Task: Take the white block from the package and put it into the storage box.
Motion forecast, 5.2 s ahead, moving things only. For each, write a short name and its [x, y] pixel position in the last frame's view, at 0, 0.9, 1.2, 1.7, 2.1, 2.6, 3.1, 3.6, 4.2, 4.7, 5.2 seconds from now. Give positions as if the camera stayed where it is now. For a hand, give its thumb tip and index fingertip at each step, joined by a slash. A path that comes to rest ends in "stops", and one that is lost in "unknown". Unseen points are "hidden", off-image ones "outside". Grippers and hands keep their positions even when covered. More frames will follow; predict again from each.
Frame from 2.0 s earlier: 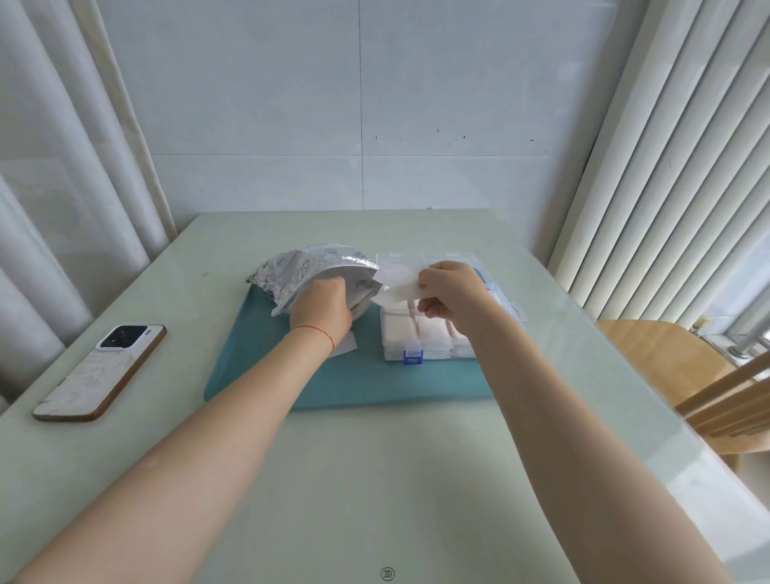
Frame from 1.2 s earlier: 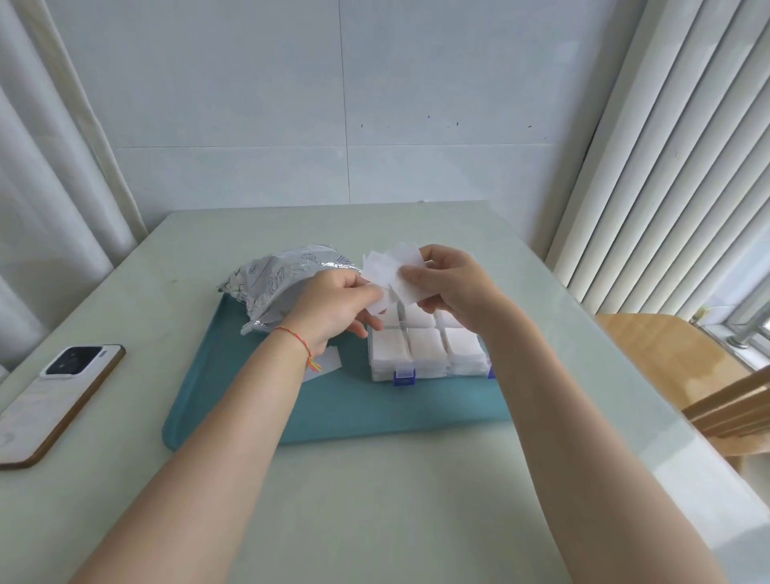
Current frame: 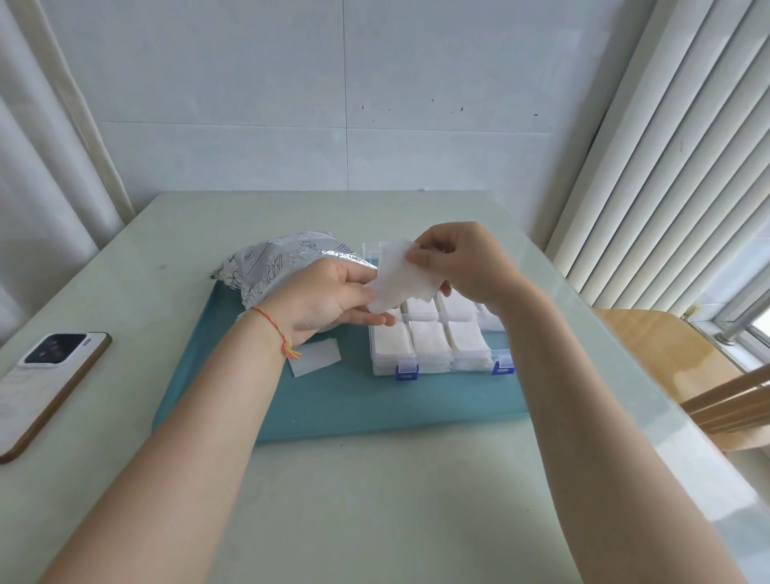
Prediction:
stack of white pads: [401, 277] [378, 256] [363, 258] [389, 271] [380, 252] [387, 252] [389, 269] [380, 259] [379, 289] [423, 303] [471, 289]
left hand: [374, 298]/[398, 296] [355, 259]/[369, 254] [347, 270]/[365, 261] [380, 263]/[399, 267] [373, 263]/[390, 256] [375, 265]/[386, 262] [373, 274]/[394, 272] [377, 271]/[384, 271] [410, 266]/[421, 259] [477, 271]/[466, 263] [512, 303]/[535, 287]
right hand: [413, 254]/[415, 265] [415, 251]/[409, 242] [435, 242]/[435, 234] [400, 251]/[403, 251] [397, 259]/[402, 267] [410, 243]/[421, 257] [403, 254]/[402, 247] [371, 290]/[383, 231] [366, 311]/[373, 259] [410, 327]/[413, 231] [494, 283]/[481, 282]

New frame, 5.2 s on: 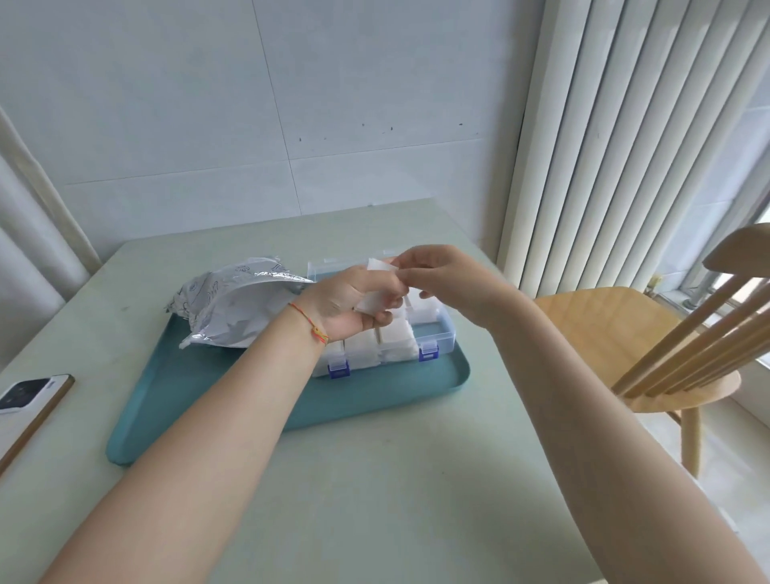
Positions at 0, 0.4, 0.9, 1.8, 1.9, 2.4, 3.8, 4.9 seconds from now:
stack of white pads: [378, 287] [387, 273] [422, 300] [428, 330] stops
single white pad: [260, 365] [260, 365] [260, 365] [260, 365] [260, 365] hidden [184, 316] [202, 329]
left hand: [409, 293]/[423, 276] [419, 291]/[429, 285] [416, 292]/[409, 270] [409, 310]/[421, 321] [405, 311]/[419, 321] [308, 302]/[293, 326] [187, 322]/[183, 335] [209, 339]/[199, 346]
right hand: [399, 278]/[390, 280] [402, 272]/[388, 269] [422, 276]/[415, 273] [442, 298]/[434, 310] [443, 307]/[446, 322] [336, 298]/[320, 303] [273, 317]/[267, 297] [290, 305]/[280, 308]

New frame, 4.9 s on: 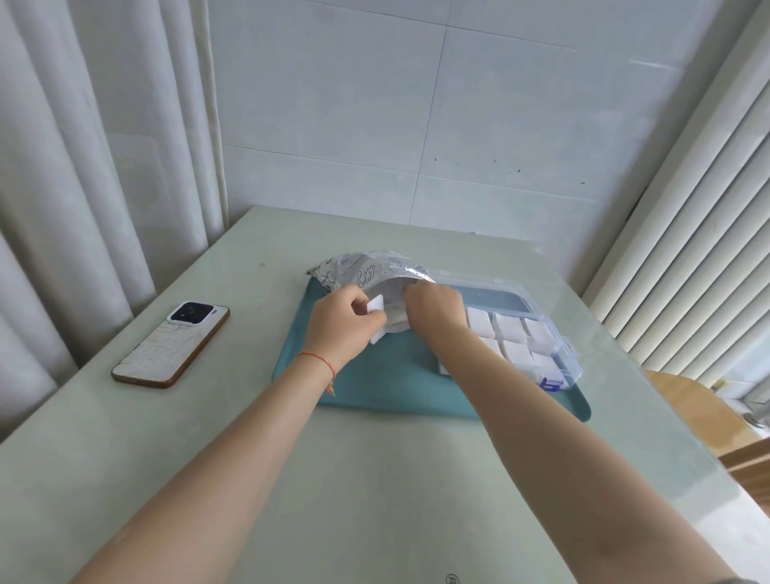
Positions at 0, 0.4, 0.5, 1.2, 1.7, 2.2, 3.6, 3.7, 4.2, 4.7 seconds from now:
single white pad: [375, 305] [393, 320] [399, 318] hidden hidden hidden hidden hidden hidden hidden
stack of white pads: hidden [437, 287] [450, 284] [447, 266] [445, 280] [454, 310] [448, 307] [446, 306] [443, 316] [445, 316]
left hand: [371, 315]/[364, 318] [385, 317]/[401, 312] [391, 317]/[410, 310] [418, 280]/[432, 264] [425, 288]/[439, 278] [450, 283]/[461, 300] [451, 297]/[466, 290] [456, 298]/[468, 289] [462, 301]/[465, 290] [469, 303]/[471, 293]
right hand: [428, 305]/[415, 305] [459, 299]/[461, 309] [465, 304]/[460, 309] [453, 286]/[450, 288] [469, 283]/[465, 297] [467, 304]/[475, 309] [431, 333]/[437, 290] [429, 332]/[439, 292] [430, 343]/[432, 292] [428, 338]/[432, 297]

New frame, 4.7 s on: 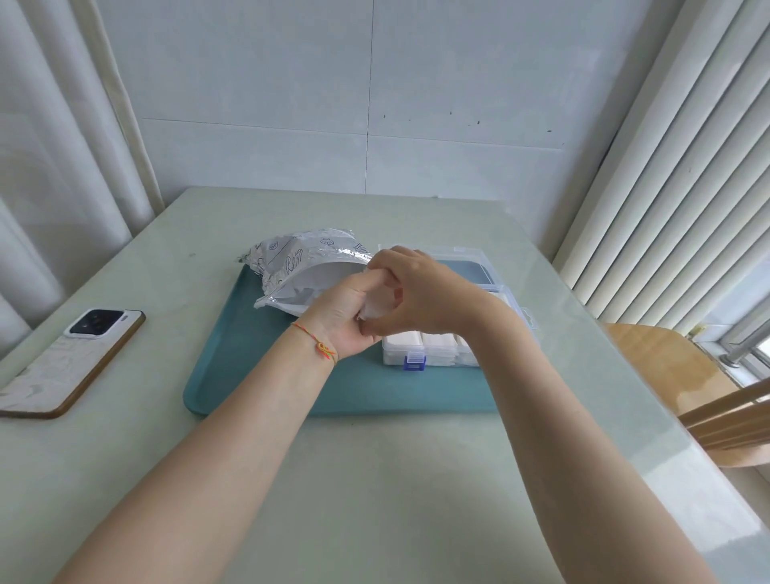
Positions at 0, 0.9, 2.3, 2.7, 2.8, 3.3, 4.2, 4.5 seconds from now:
stack of white pads: [378, 302] [516, 292] [505, 342] stops
stack of white pads: hidden [340, 321] [340, 321] [340, 321] [329, 313] [321, 297] [298, 326] [332, 301]
left hand: [405, 284]/[407, 272] [490, 296]/[483, 281] [490, 321]/[472, 342] [309, 300]/[304, 321] [297, 313]/[294, 331] [315, 309]/[314, 313] [283, 321]/[284, 330] [301, 316]/[310, 313]
right hand: [358, 329]/[364, 281] [532, 274]/[529, 275] [496, 272]/[476, 276] [351, 317]/[337, 305] [350, 324]/[337, 306] [319, 316]/[339, 307] [344, 283]/[337, 284] [362, 283]/[370, 294]

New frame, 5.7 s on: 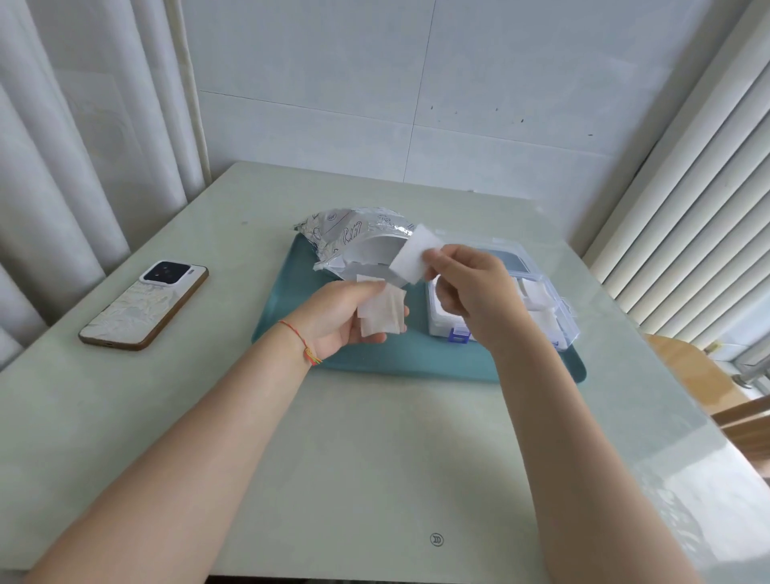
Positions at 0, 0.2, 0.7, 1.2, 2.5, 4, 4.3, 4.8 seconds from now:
stack of white pads: [383, 308] [387, 303] [389, 283] [371, 292] [395, 258] [415, 258] stops
left hand: [388, 284]/[404, 290] [378, 256]/[412, 285] [380, 288]/[379, 284] [379, 280]/[386, 274] [405, 200]/[429, 224] [416, 190]/[448, 222] [413, 198]/[445, 229] [403, 184]/[433, 226]
right hand: [428, 254]/[434, 275] [393, 289]/[410, 299] [369, 298]/[404, 236] [397, 272]/[397, 247] [414, 240]/[418, 252] [401, 285]/[408, 186] [398, 290]/[408, 182] [395, 292]/[413, 178]

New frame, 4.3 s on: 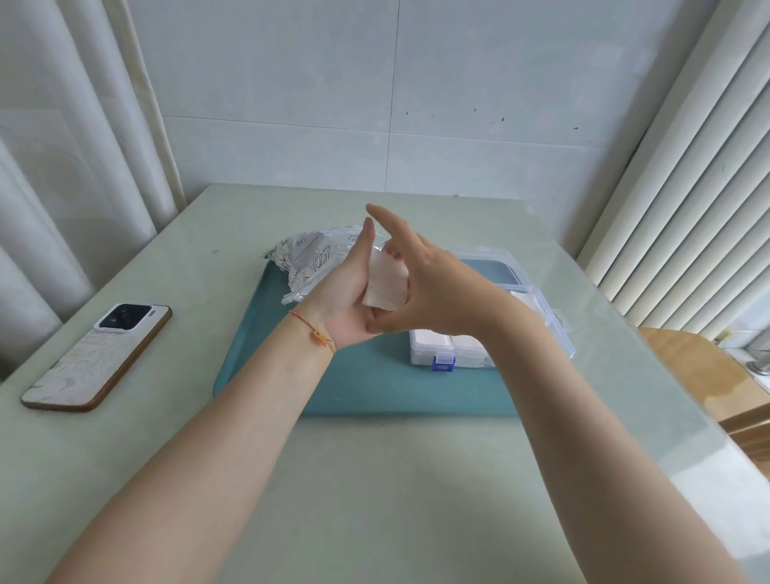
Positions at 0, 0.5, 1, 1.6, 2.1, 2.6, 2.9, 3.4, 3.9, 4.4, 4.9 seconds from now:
stack of white pads: [386, 281] [381, 282] [377, 287] [376, 291] [380, 289] [383, 286] [379, 284] [402, 291] [504, 281] [541, 335] [540, 349]
left hand: [378, 219]/[418, 250] [365, 206]/[405, 247] [367, 204]/[401, 241] [376, 218]/[405, 257] [376, 210]/[408, 254] [373, 212]/[413, 247] [366, 215]/[408, 250] [397, 211]/[443, 278] [502, 284]/[496, 285] [508, 330]/[522, 334] [524, 330]/[526, 344]
right hand: [367, 324]/[369, 205] [362, 328]/[375, 200] [367, 327]/[366, 211] [372, 325]/[362, 259] [368, 328]/[366, 234] [371, 311]/[368, 221] [368, 316]/[370, 211] [413, 270]/[407, 273] [513, 267]/[512, 268] [544, 315]/[539, 320] [554, 319]/[542, 326]

